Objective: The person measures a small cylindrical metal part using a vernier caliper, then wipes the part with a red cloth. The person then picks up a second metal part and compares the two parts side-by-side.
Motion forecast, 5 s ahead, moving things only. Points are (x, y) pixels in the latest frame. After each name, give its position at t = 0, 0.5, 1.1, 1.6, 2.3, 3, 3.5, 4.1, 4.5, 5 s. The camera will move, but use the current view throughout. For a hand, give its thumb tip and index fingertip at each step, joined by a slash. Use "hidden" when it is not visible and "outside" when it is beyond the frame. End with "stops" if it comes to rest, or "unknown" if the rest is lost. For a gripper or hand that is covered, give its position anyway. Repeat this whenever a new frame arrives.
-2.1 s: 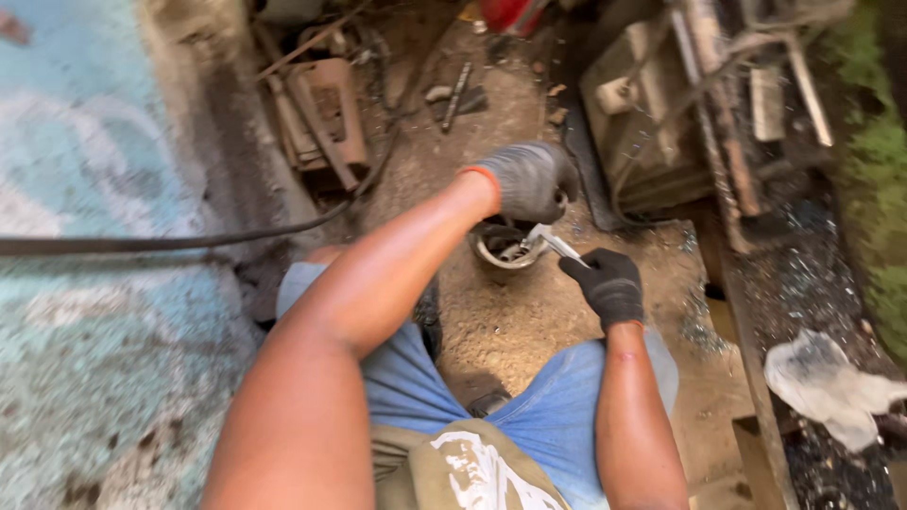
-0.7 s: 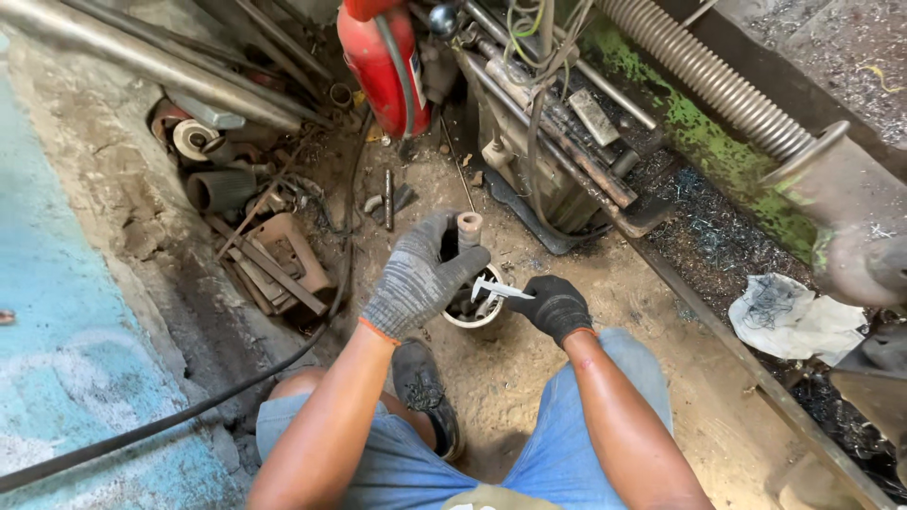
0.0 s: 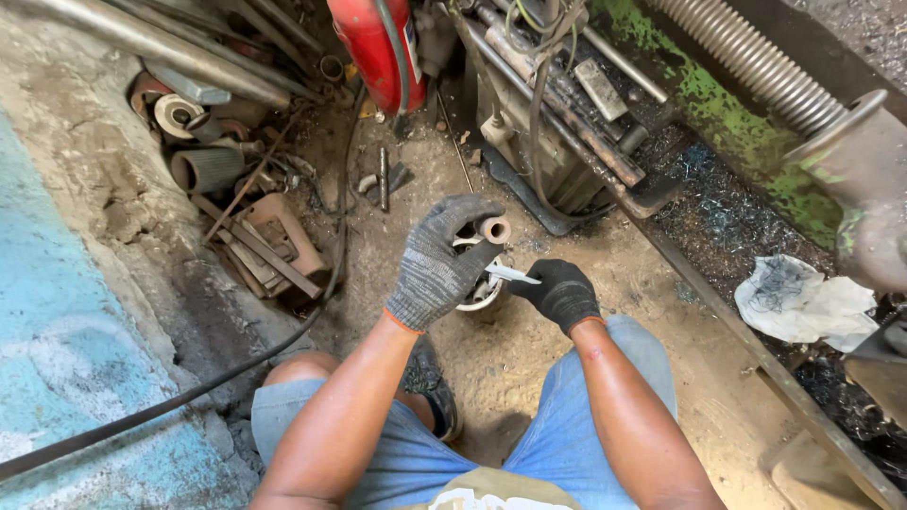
silver vernier caliper: (512, 275) (510, 275) (513, 277) (509, 275) (509, 264) (510, 263) (511, 264) (515, 260) (534, 206) (527, 167)
small cylindrical metal part: (493, 229) (491, 219) (486, 210) (474, 210) (477, 203) (485, 219) (485, 213) (466, 204) stops
left hand: (504, 237)/(500, 206) (509, 241)/(505, 199) (490, 217)/(494, 194) (459, 206)/(492, 216) (472, 206)/(470, 180) (499, 237)/(499, 197) (478, 219)/(479, 182) (455, 205)/(469, 198) (453, 198)/(467, 195) (451, 189)/(472, 201)
right hand: (510, 293)/(531, 295) (515, 294)/(536, 296) (517, 296)/(538, 298) (512, 295)/(534, 298) (514, 286)/(535, 291) (515, 285)/(536, 289) (514, 285)/(535, 290) (511, 281)/(533, 286) (539, 238)/(544, 238) (531, 198)/(549, 195)

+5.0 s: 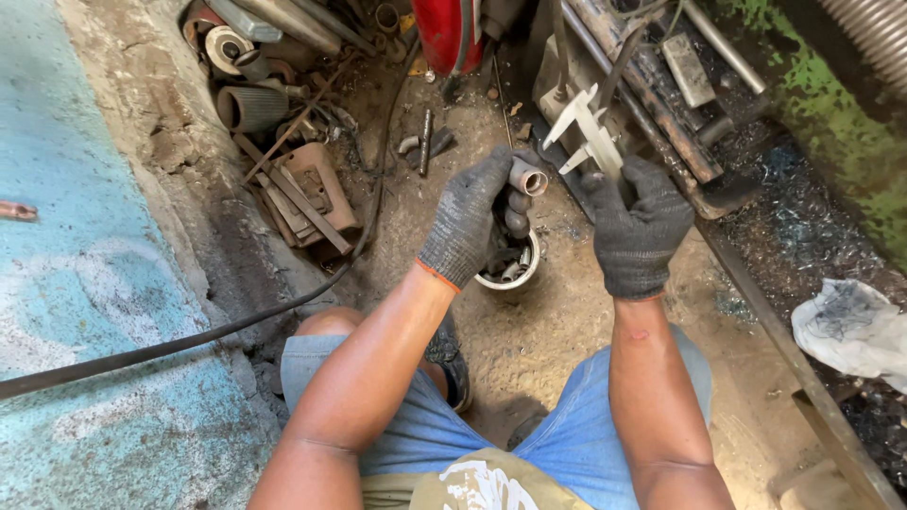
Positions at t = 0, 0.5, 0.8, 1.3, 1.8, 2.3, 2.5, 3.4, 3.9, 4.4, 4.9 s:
silver vernier caliper: (598, 142) (578, 159) (578, 157) (576, 145) (576, 141) (577, 142) (576, 141) (579, 153) (573, 170) stops
small cylindrical metal part: (526, 177) (525, 178) (529, 174) (546, 158) (547, 156) (551, 160) (550, 162) (533, 176) (521, 187) stops
left hand: (513, 155)/(533, 172) (508, 159)/(522, 180) (508, 157)/(523, 181) (534, 168)/(546, 166) (531, 176)/(533, 171) (538, 183)/(541, 164) (538, 192)/(540, 164) (543, 201)/(541, 168) (540, 188)/(552, 171) (541, 197)/(530, 178) (553, 195)/(544, 177)
right hand: (596, 176)/(616, 175) (573, 190)/(609, 174) (577, 187)/(610, 175) (583, 172)/(585, 185) (584, 170)/(580, 185) (589, 173)/(586, 191) (586, 174)/(587, 191) (585, 183)/(602, 181) (570, 197)/(605, 178) stops

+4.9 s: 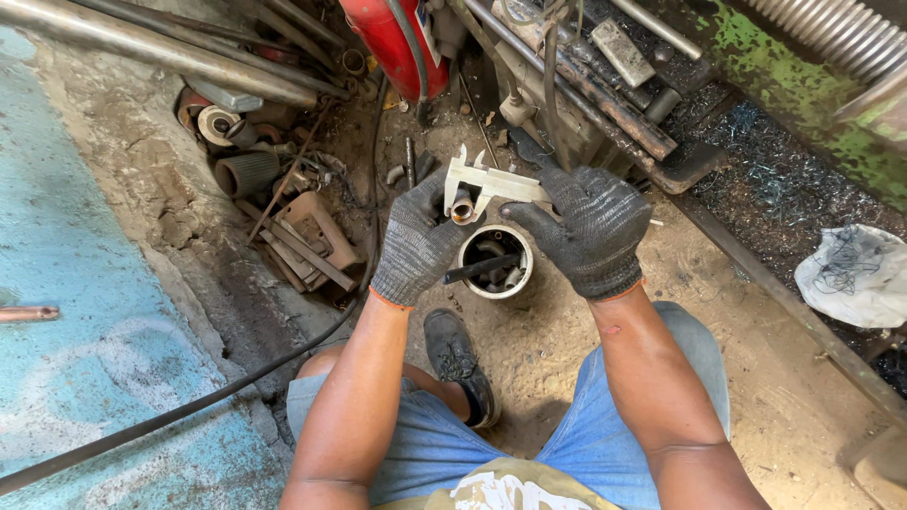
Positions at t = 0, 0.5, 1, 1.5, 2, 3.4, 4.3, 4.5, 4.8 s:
silver vernier caliper: (505, 184) (508, 184) (511, 183) (509, 185) (509, 185) (510, 187) (561, 156) stops
small cylindrical metal part: (462, 207) (464, 206) (467, 207) (466, 208) (464, 208) (465, 208) (489, 205) (490, 202) (486, 195)
left hand: (492, 210)/(482, 194) (490, 207)/(483, 192) (497, 205)/(490, 191) (497, 205)/(489, 194) (498, 203)/(490, 196) (492, 204)/(488, 192) (503, 229)/(493, 191) (494, 227)/(481, 184) (482, 217)/(468, 174)
right hand: (505, 210)/(535, 180) (509, 204)/(536, 179) (519, 205)/(540, 174) (516, 206)/(537, 177) (513, 208)/(541, 185) (513, 211)/(544, 185) (516, 199)/(514, 193) (514, 205)/(509, 184) (503, 208)/(506, 180)

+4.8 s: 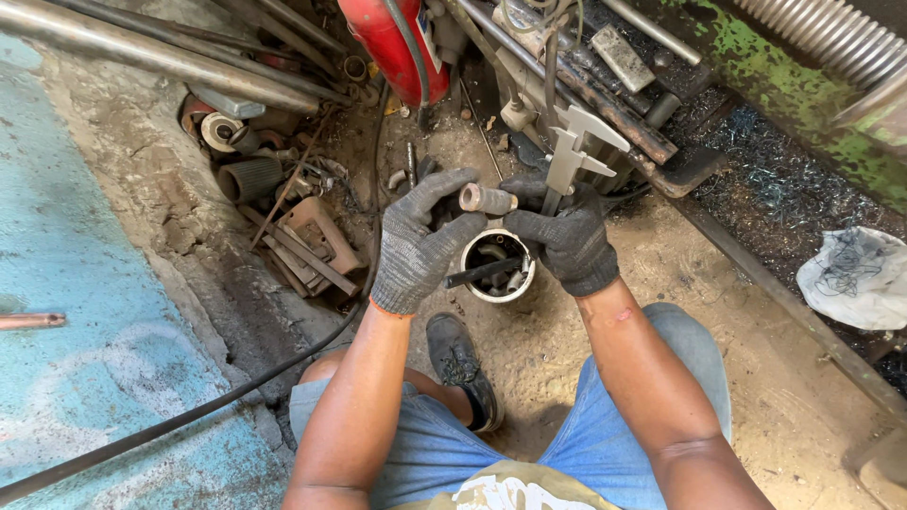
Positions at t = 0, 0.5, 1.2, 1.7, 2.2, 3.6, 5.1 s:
silver vernier caliper: (565, 163) (544, 171) (539, 175) (532, 176) (532, 159) (625, 106) hidden
small cylindrical metal part: (488, 200) (484, 193) (447, 179) (446, 178) (439, 177) (433, 180) (365, 205)
left hand: (484, 221)/(470, 179) (481, 221)/(466, 170) (442, 182)/(455, 191) (444, 178)/(448, 191) (441, 182)/(442, 193) (450, 197)/(432, 164) (353, 204)/(350, 190)
right hand: (505, 212)/(508, 184) (500, 226)/(499, 210) (511, 203)/(493, 209) (495, 196)/(479, 200) (529, 202)/(551, 178) (636, 144)/(656, 147) unknown

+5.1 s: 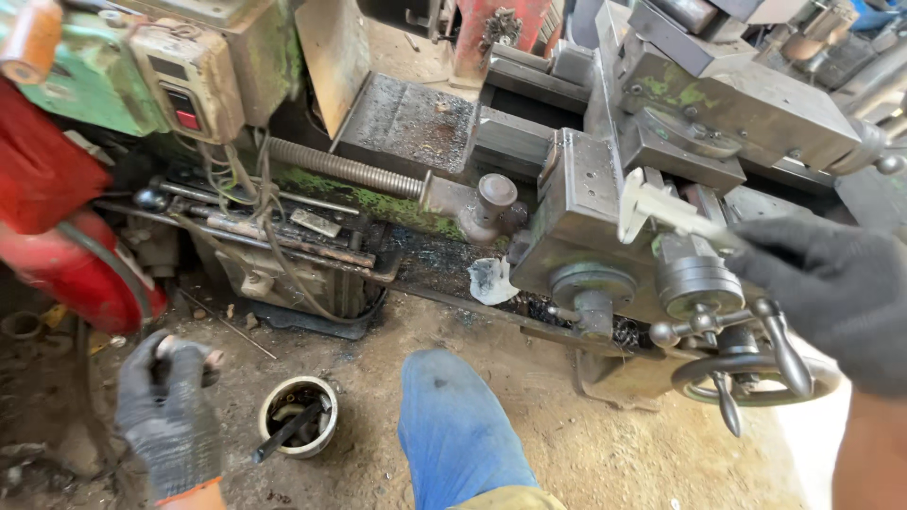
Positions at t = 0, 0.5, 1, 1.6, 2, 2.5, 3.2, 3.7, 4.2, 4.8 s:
small cylindrical metal part: (188, 353) (190, 335) (157, 386) hidden hidden hidden hidden hidden hidden hidden
left hand: (177, 355)/(169, 346) (191, 329)/(183, 321) (139, 370)/(157, 382) (230, 308)/(235, 310) (243, 287)/(246, 295) (146, 266)/(152, 284) unknown

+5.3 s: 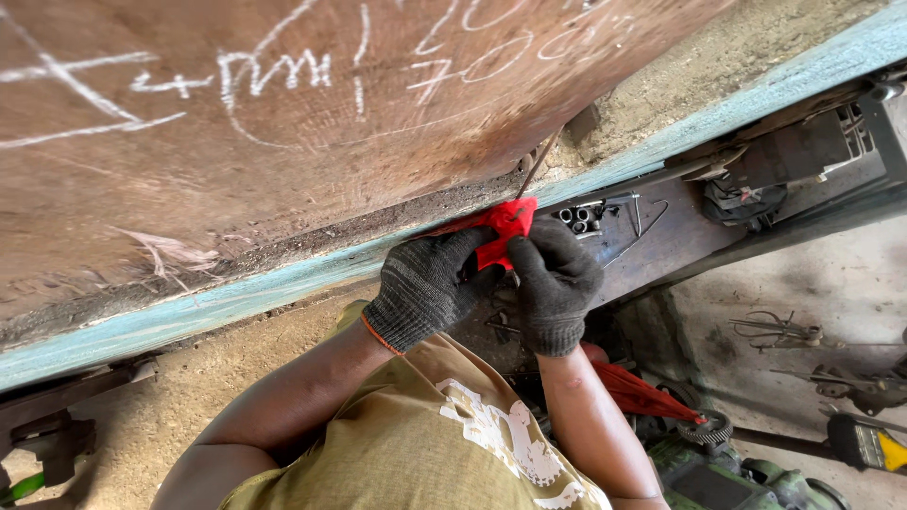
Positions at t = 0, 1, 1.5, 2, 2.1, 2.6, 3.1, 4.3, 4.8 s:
small cylindrical metal part: hidden hidden hidden (382, 349) (385, 355) (383, 370) (390, 390) (343, 408) (319, 406)
red cloth bag: (499, 232) (507, 247) (456, 271) (449, 280) (448, 286) (448, 287) (445, 272) (444, 275) (437, 264)
left hand: (497, 279)/(490, 241) (492, 271)/(487, 247) (455, 318)/(442, 328) (431, 345)/(420, 352) (439, 345)/(423, 345) (429, 366)/(419, 355) (430, 373)/(422, 363) (378, 401)/(375, 392) (353, 401)/(351, 385)
right hand: (515, 245)/(515, 247) (498, 286)/(511, 290) (470, 348)/(470, 320) (466, 335)/(471, 320) (476, 343)/(484, 344) (488, 352)/(490, 353) (459, 328)/(454, 331) (403, 308)/(416, 306) (359, 318)/(373, 323)

